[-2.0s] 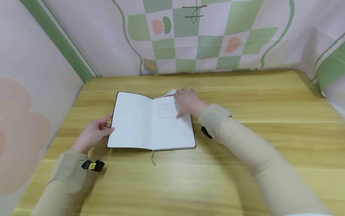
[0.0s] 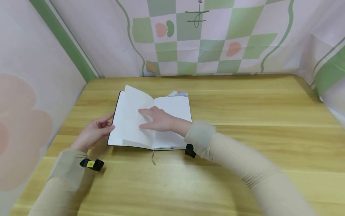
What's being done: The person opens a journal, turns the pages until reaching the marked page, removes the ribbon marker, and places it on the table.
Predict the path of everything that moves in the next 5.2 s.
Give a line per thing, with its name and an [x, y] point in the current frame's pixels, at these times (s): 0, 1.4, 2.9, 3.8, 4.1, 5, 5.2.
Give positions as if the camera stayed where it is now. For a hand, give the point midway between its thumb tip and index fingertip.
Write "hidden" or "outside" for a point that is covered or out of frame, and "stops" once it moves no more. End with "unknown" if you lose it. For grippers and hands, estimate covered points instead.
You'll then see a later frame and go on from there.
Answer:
right hand: [146, 118] [162, 121] [182, 106] [183, 106] [185, 101] [183, 96] [183, 99]

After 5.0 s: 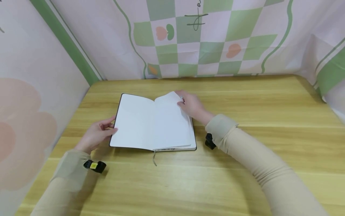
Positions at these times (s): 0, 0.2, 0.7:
right hand: [184, 97] [184, 101] [176, 98]

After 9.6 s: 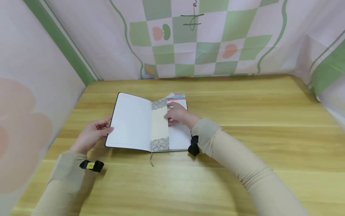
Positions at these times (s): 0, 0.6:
cream bookmark with patterned ends and tassel: [160, 125] [165, 113]
right hand: [172, 111] [178, 98]

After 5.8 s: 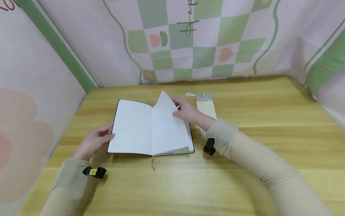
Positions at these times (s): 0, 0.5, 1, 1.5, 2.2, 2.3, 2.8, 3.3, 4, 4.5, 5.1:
right hand: [178, 107] [158, 114] [148, 132] unknown

